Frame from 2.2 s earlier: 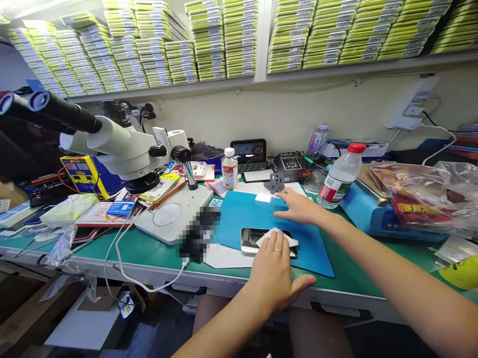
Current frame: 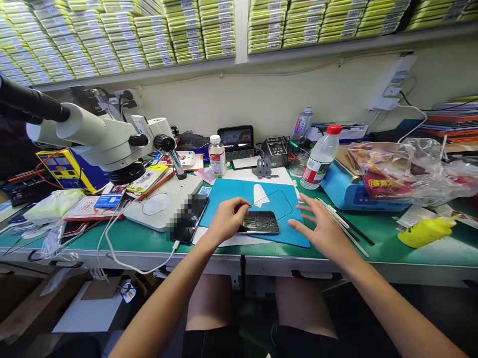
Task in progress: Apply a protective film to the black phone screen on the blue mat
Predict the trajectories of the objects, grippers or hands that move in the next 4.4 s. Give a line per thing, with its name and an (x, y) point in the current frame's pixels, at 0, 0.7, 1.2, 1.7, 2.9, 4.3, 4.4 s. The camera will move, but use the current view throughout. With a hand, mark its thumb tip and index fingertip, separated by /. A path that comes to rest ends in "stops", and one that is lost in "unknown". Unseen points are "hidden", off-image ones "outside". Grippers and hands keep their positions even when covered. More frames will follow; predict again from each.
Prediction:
clear screen protector film: (270, 206) (270, 212) (259, 220) (254, 223) (248, 221) stops
left hand: (246, 206)/(251, 210) (248, 202)/(250, 193) (283, 242)/(274, 205) (274, 242)/(269, 207) (234, 230)/(234, 209) stops
right hand: (288, 218)/(295, 193) (289, 222)/(291, 192) (282, 248)/(290, 212) (273, 247)/(278, 205) (263, 231)/(258, 202) (269, 221)/(263, 200) (262, 203)/(258, 188)

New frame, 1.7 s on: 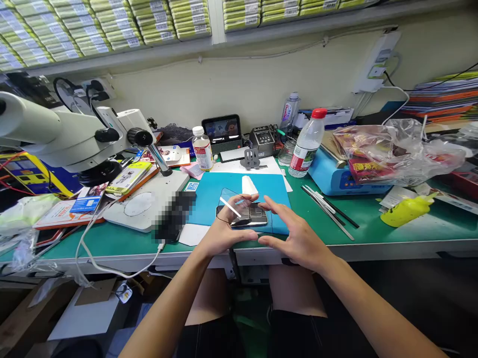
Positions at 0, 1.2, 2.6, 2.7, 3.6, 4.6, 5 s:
clear screen protector film: (243, 212) (238, 210) (242, 211) (241, 209) (240, 208) (240, 202) (247, 201)
white cleaning wipe: (249, 186) (249, 186) (249, 186) (249, 186) (255, 202) (253, 197) (277, 189)
left hand: (260, 230)/(255, 195) (224, 221)/(223, 200) (222, 219)/(223, 203) (223, 218)/(223, 202) (224, 217)/(226, 201) (224, 218)/(226, 205) (234, 215)/(230, 197)
right hand: (261, 235)/(265, 192) (253, 219)/(246, 191) (258, 209)/(252, 188) (251, 191)/(247, 175) (258, 201)/(258, 205) (253, 195)/(257, 201) (281, 190)/(277, 184)

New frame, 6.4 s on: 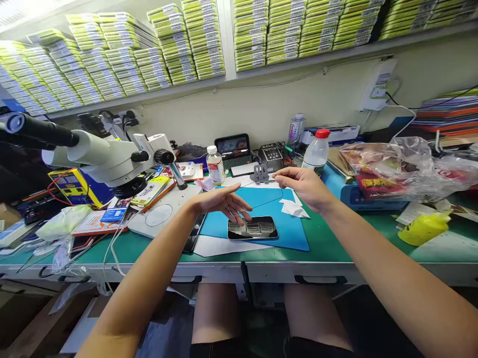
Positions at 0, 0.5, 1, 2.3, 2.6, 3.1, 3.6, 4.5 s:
clear screen protector film: (260, 197) (261, 210) (250, 224) stops
white cleaning wipe: (294, 207) (294, 207) (294, 207) (294, 207) (294, 207) (294, 207) (294, 207) (263, 203)
left hand: (243, 182)/(252, 213) (249, 214)/(250, 208) (238, 238)/(231, 208) (236, 237)/(234, 213) (236, 237)/(235, 214) (234, 237)/(232, 214) (236, 238)/(234, 215) (238, 239)/(229, 208)
right hand: (275, 178)/(274, 178) (272, 205)/(268, 198) (269, 230)/(264, 210) (267, 235)/(264, 214) (268, 236)/(264, 214) (271, 235)/(265, 214) (270, 235)/(264, 215) (273, 208)/(270, 212)

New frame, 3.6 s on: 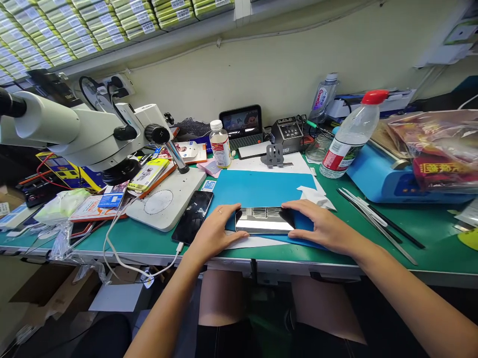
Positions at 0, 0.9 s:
white cleaning wipe: (315, 197) (287, 196)
left hand: (245, 232)/(243, 205) (248, 234)/(237, 197)
right hand: (288, 232)/(280, 206) (293, 199)/(288, 203)

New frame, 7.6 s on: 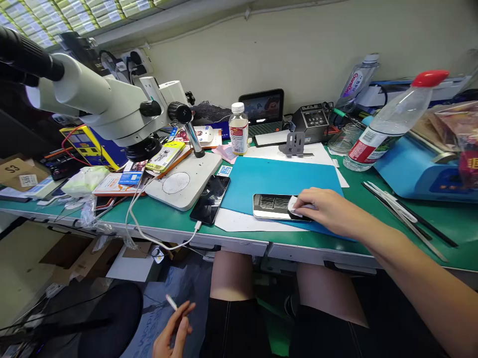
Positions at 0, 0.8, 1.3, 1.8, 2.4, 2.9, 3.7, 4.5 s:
white cleaning wipe: (294, 206) (297, 204) (306, 197) (309, 189) (309, 185) stops
left hand: (187, 312)/(191, 302) (170, 326)/(174, 316) unknown
right hand: (294, 206)/(299, 215) (298, 205)/(296, 212) (307, 199)/(304, 203) (312, 183)/(307, 173) (262, 209)/(259, 203) (261, 218)/(256, 203) (260, 219)/(252, 202) (262, 219)/(253, 199)

